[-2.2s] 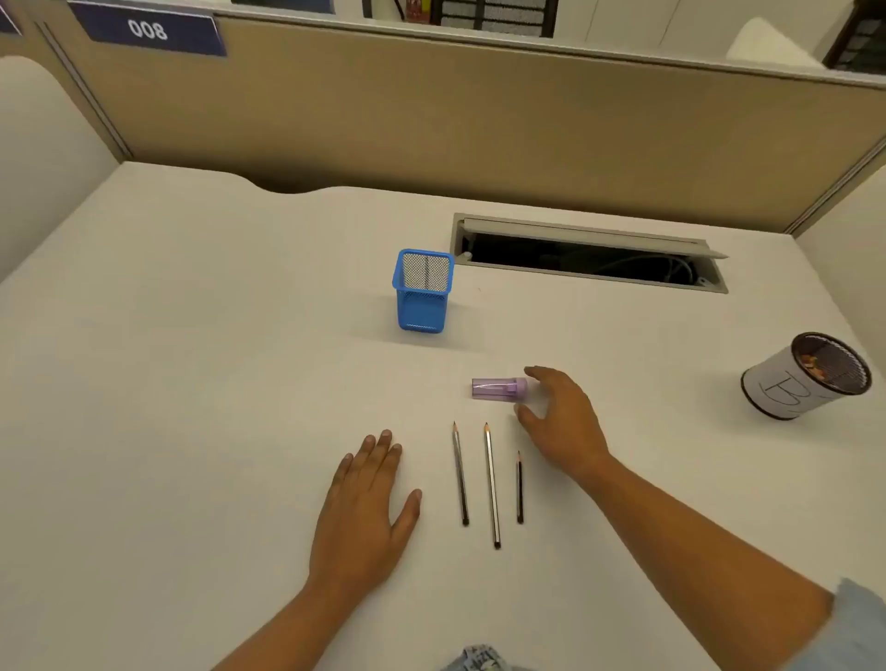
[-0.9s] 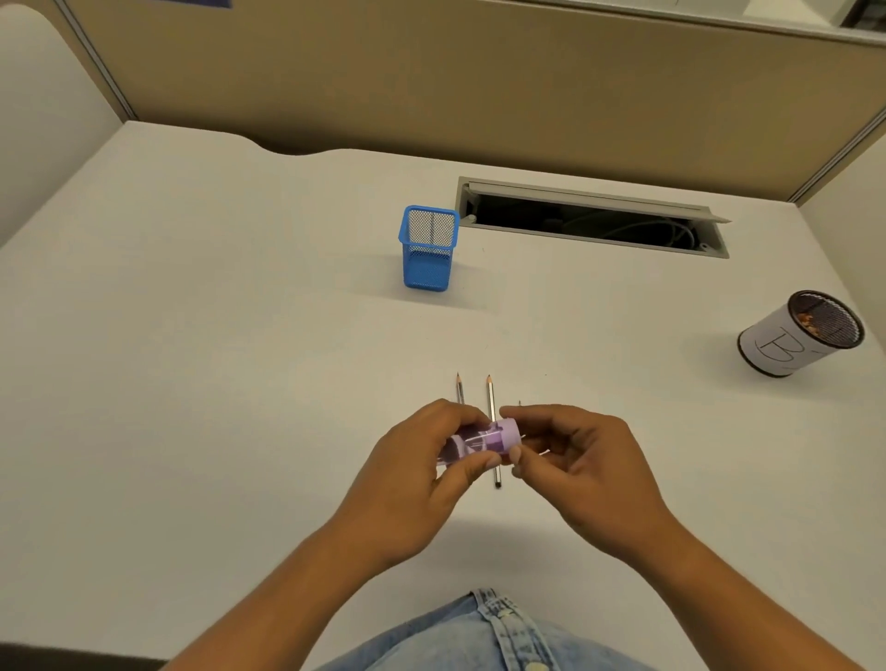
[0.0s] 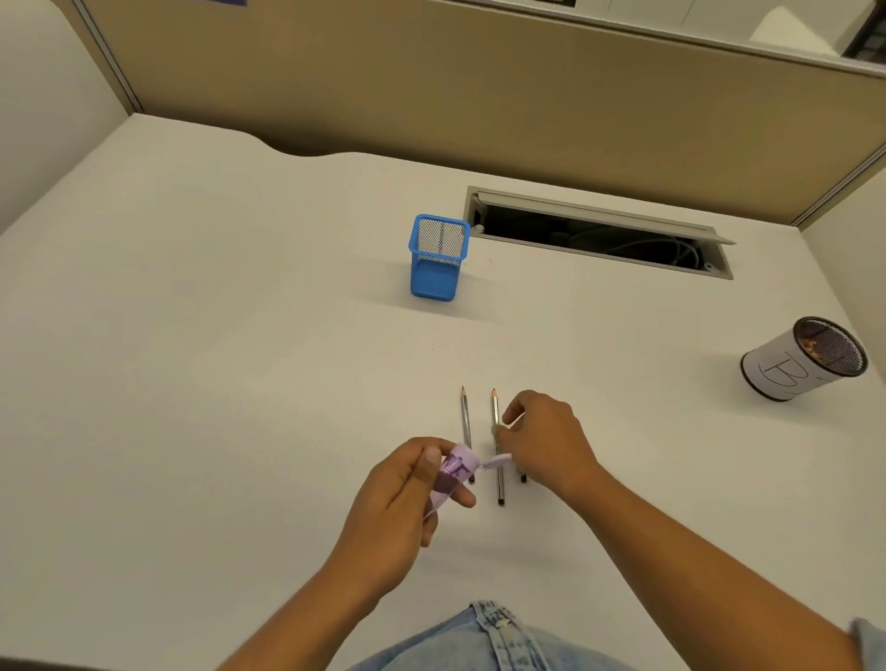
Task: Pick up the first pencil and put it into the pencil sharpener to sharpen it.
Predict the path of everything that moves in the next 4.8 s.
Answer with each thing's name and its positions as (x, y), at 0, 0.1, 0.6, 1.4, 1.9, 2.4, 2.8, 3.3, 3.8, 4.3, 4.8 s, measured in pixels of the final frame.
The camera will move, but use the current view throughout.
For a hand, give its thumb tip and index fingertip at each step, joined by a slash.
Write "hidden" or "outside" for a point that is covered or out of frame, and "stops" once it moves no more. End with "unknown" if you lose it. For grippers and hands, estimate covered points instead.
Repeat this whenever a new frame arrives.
purple pencil sharpener: (451, 475) (451, 472) (442, 443) (435, 477) (437, 501) (457, 524) (458, 502) (451, 495) (464, 505) stops
lilac sharpener top with flip lid: (473, 461) (471, 462) (475, 438) (477, 471) (485, 502) (494, 521) (508, 530) (515, 493) (519, 484) (517, 472) (511, 472)
long striped pencil: (498, 447) (498, 445) (517, 405) (570, 481) (555, 518) (525, 549) (543, 513) (567, 496) (580, 517) (571, 510) (569, 504)
left hand: (435, 442)/(470, 451) (432, 440)/(468, 456) (464, 437)/(469, 427) (481, 489)/(478, 449) (496, 525)/(492, 488) (503, 538)/(506, 510) (499, 494)/(509, 495) (502, 518)/(509, 463) (519, 526)/(503, 493) (530, 528)/(516, 513) (532, 534)/(493, 532)
right hand: (501, 427)/(508, 425) (489, 430)/(503, 423) (519, 401)/(519, 389) (565, 492)/(570, 488) (559, 507)/(569, 501) (527, 537)/(596, 540) (562, 506)/(570, 505) (579, 482)/(579, 474) (552, 494)/(590, 519) (568, 505)/(614, 514) (586, 479)/(603, 473)

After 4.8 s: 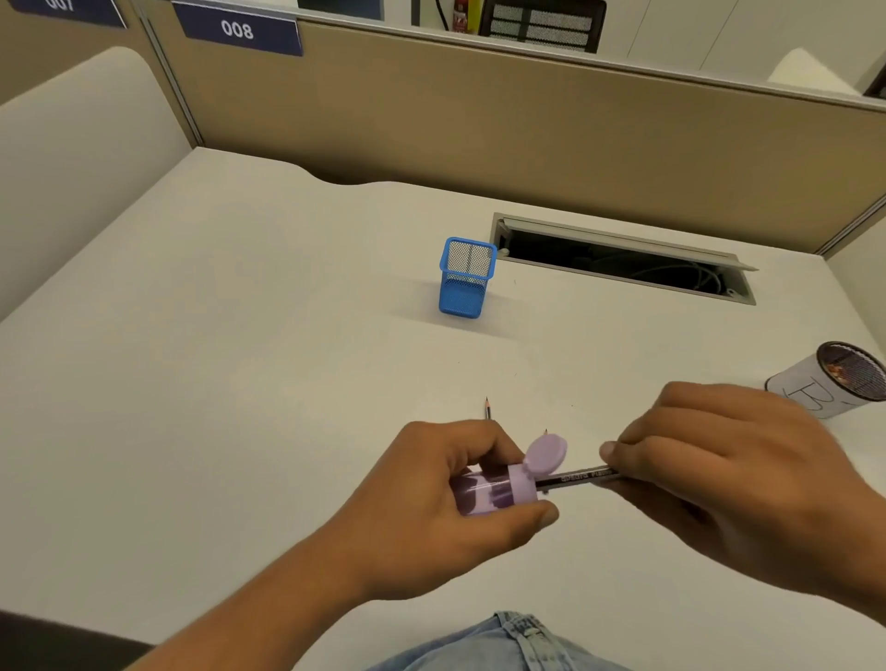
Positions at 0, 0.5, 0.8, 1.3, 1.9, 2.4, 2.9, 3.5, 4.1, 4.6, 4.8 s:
purple pencil sharpener: (493, 491) (505, 509) (499, 488) (509, 490) (514, 515) (510, 507) (493, 510) (487, 496) (469, 478) (476, 467) (484, 467)
lilac sharpener top with flip lid: (537, 463) (557, 503) (539, 461) (562, 479) (568, 507) (559, 489) (535, 493) (530, 480) (498, 453) (505, 442) (510, 442)
long striped pencil: (591, 476) (592, 471) (593, 468) (599, 494) (602, 489) (605, 485) (615, 499) (582, 483) (615, 456) (606, 450) (604, 439)
left hand: (557, 513)/(523, 506) (554, 530)/(541, 506) (566, 508)/(533, 500) (563, 510)/(546, 492) (565, 532)/(550, 511) (566, 529)/(544, 519) (550, 533)/(524, 516) (543, 521)/(526, 502) (524, 489)/(504, 477) (534, 482)/(518, 464) (538, 480)/(525, 462)
right hand: (606, 470)/(623, 466) (579, 520)/(640, 524) (619, 472)/(621, 460) (588, 513)/(631, 509) (583, 517)/(645, 525) (570, 506)/(638, 518) (570, 521)/(587, 517) (593, 482)/(596, 502) (613, 485)/(601, 486) (611, 494)/(596, 496) (612, 486)/(595, 489)

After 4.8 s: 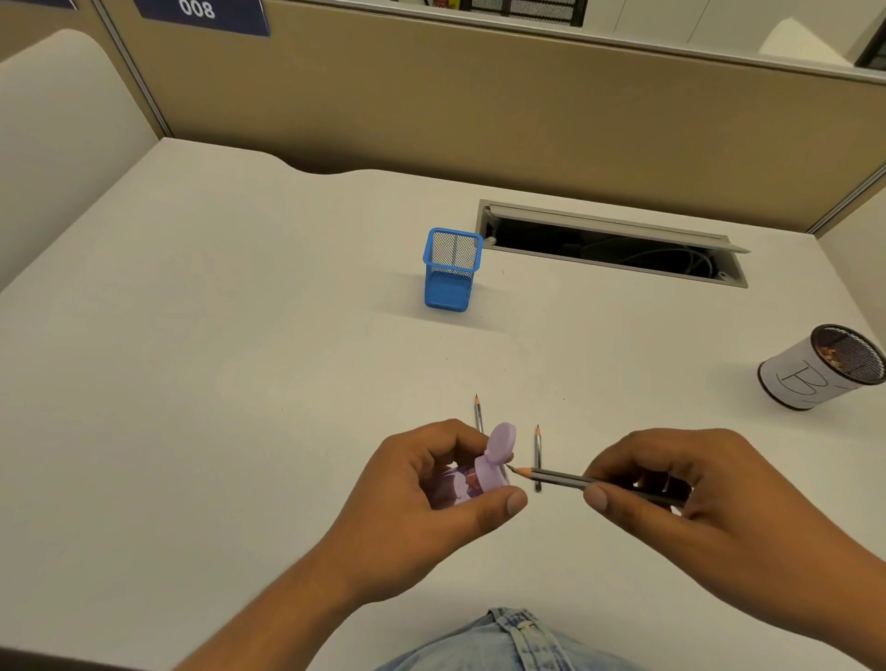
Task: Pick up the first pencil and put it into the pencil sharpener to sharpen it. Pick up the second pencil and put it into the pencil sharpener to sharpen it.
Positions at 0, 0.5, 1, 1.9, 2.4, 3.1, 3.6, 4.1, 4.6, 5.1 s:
purple pencil sharpener: (468, 483) (453, 475) (463, 481) (478, 472) (475, 473) (454, 500) (433, 529) (420, 506) (462, 526) (474, 565)
lilac sharpener top with flip lid: (496, 455) (480, 446) (488, 453) (504, 445) (500, 445) (481, 470) (459, 495) (446, 472) (497, 499) (509, 539)
long striped pencil: (592, 486) (566, 429) stops
medium striped pencil: (479, 418) (479, 418) (479, 418) (479, 418) (479, 418) (479, 418) (476, 432) (534, 462) (567, 521) (562, 565)
left hand: (525, 497)/(512, 475) (510, 480)/(493, 469) (511, 484)/(498, 475) (529, 474)/(515, 469) (525, 476)/(511, 470) (509, 502)/(497, 487) (487, 530)/(474, 513) (475, 508)/(463, 495) (522, 537)/(503, 516) (539, 591)/(513, 569)
right hand: (605, 505)/(587, 504) (566, 434)/(562, 435) (559, 427)/(563, 429) (551, 429)/(565, 429) (553, 411)/(572, 424) (480, 429)/(492, 428) (481, 442)/(486, 427) (545, 457)/(532, 462) (567, 519)/(553, 505) (569, 551)/(575, 539)

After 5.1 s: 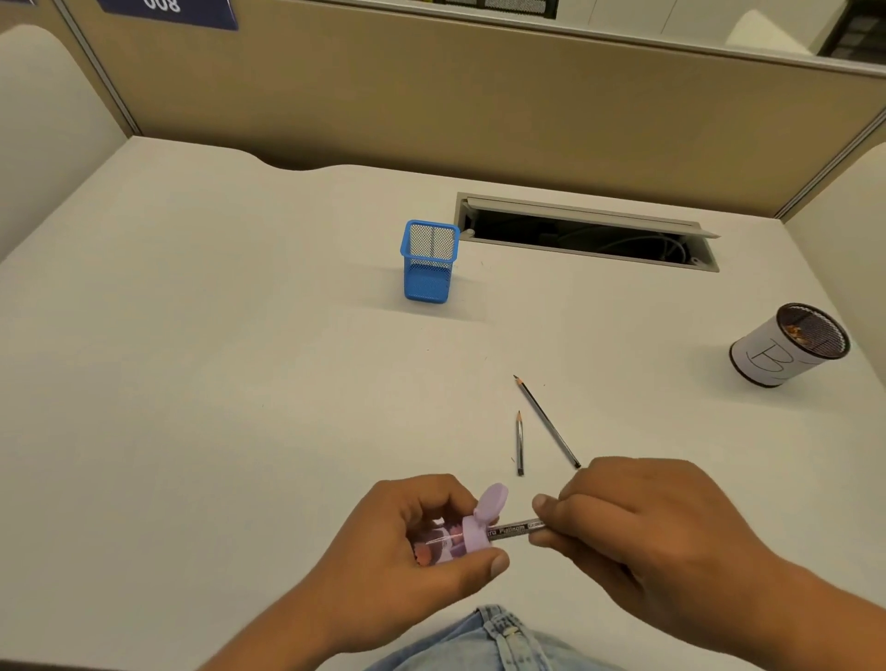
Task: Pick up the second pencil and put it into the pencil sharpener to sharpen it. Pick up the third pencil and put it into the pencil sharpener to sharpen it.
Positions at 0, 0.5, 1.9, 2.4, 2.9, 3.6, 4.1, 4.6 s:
purple pencil sharpener: (451, 541) (470, 534) (466, 536) (415, 505) (418, 488) (425, 487) (420, 501) (424, 525)
lilac sharpener top with flip lid: (485, 515) (508, 507) (505, 527) (437, 477) (440, 464) (447, 462) (445, 474) (449, 495)
medium striped pencil: (526, 527) (553, 523) hidden (510, 456) (465, 431) (472, 437) stops
left hand: (513, 561)/(489, 544) (533, 553)/(505, 543) (509, 557)/(494, 528) (461, 507)/(445, 502) (457, 488)/(448, 483) (466, 488)/(454, 481) (464, 496)/(446, 495) (471, 522)/(454, 517)
right hand: (543, 523)/(550, 513) (538, 539)/(552, 515) (521, 522)/(551, 563) (510, 459)/(513, 472) (469, 438)/(472, 442) (460, 431)/(474, 430) (533, 426)/(534, 424) (516, 454)/(524, 447)

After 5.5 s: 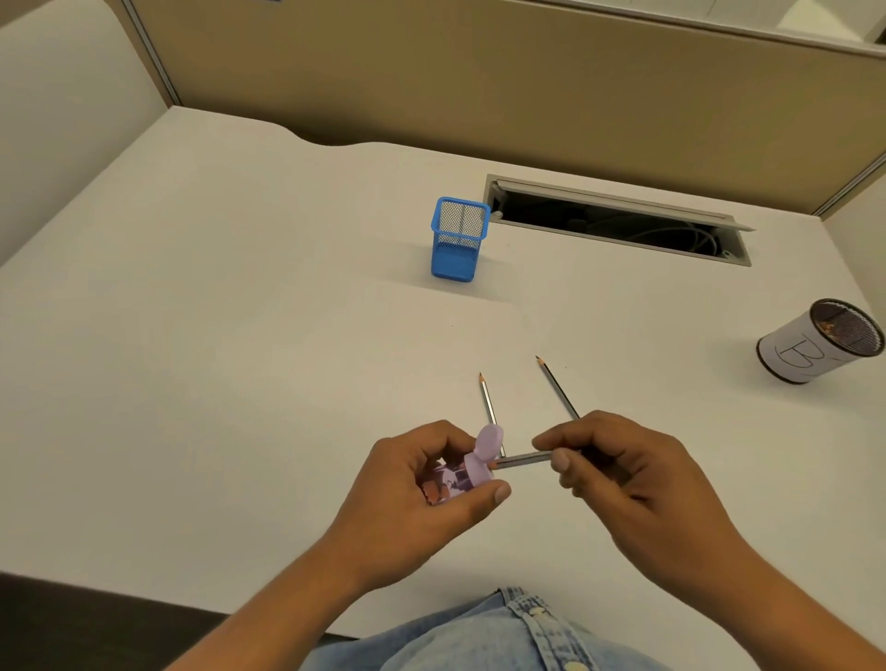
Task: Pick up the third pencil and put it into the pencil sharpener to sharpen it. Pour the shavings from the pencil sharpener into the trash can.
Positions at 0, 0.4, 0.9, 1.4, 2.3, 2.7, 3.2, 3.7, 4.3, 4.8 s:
purple pencil sharpener: (455, 479) (489, 497) (504, 486) (494, 469) (486, 464) (472, 462) (446, 461) (450, 464) (466, 460) (478, 435)
lilac sharpener top with flip lid: (485, 452) (529, 481) (540, 462) (534, 455) (521, 446) (508, 449) (475, 440) (478, 441) (496, 440) (497, 427)
short striped pencil: (533, 458) (542, 469) (552, 480) (571, 464) (530, 468) (534, 465) (532, 416) (530, 417) (539, 439) (539, 439)
left hand: (507, 485)/(491, 473) (538, 517)/(523, 496) (555, 508)/(532, 493) (539, 484)/(520, 467) (532, 486)/(511, 468) (519, 478)/(500, 461) (490, 469)/(474, 463) (499, 472)/(477, 461) (512, 469)/(494, 461) (523, 442)/(502, 442)
right hand: (550, 453)/(532, 450) (521, 497)/(535, 523) (559, 479)/(569, 490) (542, 466)/(552, 486) (538, 472)/(548, 487) (535, 443)/(554, 497) (537, 420)/(532, 419) (531, 421)/(535, 420) (518, 389)/(509, 404) (511, 425)/(499, 421)

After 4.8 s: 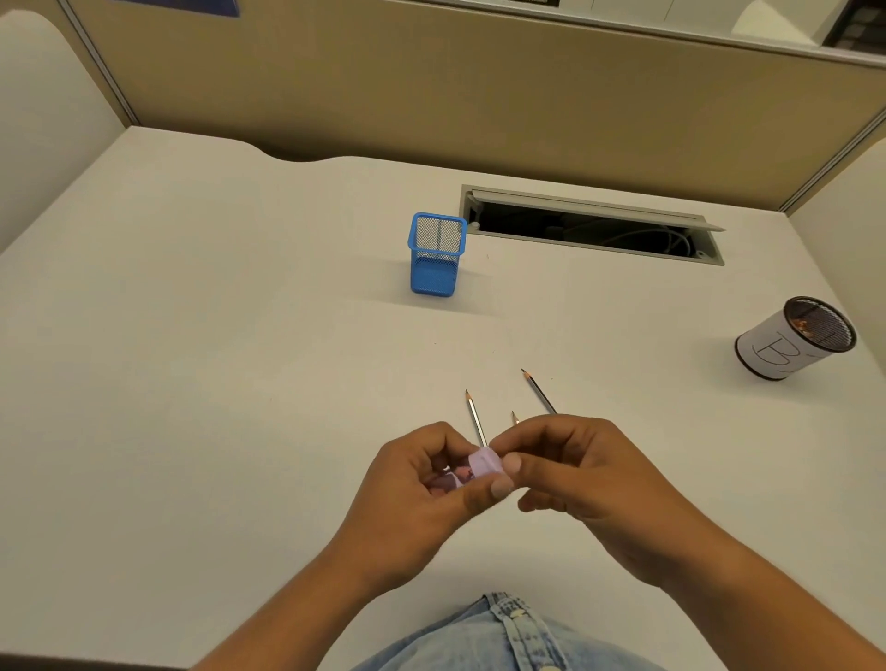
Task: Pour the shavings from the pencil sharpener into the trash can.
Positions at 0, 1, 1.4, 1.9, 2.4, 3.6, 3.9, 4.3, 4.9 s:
purple pencil sharpener: (467, 472) (552, 459) (786, 401) hidden hidden (843, 304) (834, 295) (820, 294) (822, 294)
lilac sharpener top with flip lid: (486, 462) (590, 432) (800, 399) hidden hidden hidden (873, 310) (861, 317) outside
left hand: (513, 480)/(492, 477) (576, 502)/(583, 447) (776, 429)/(798, 419) (831, 344)/(841, 342) (803, 296)/(805, 305) (849, 310)/(868, 298) (841, 309)/(853, 295) (834, 306)/(839, 290) (842, 310)/(840, 283)
right hand: (500, 458)/(487, 455) (573, 426)/(575, 437) (769, 367)/(789, 397) (880, 284)/(875, 312) (860, 271)/(852, 291) (868, 299)/(864, 301) (868, 310)/(864, 300) (861, 312)/(852, 307) (876, 312)/(885, 292)

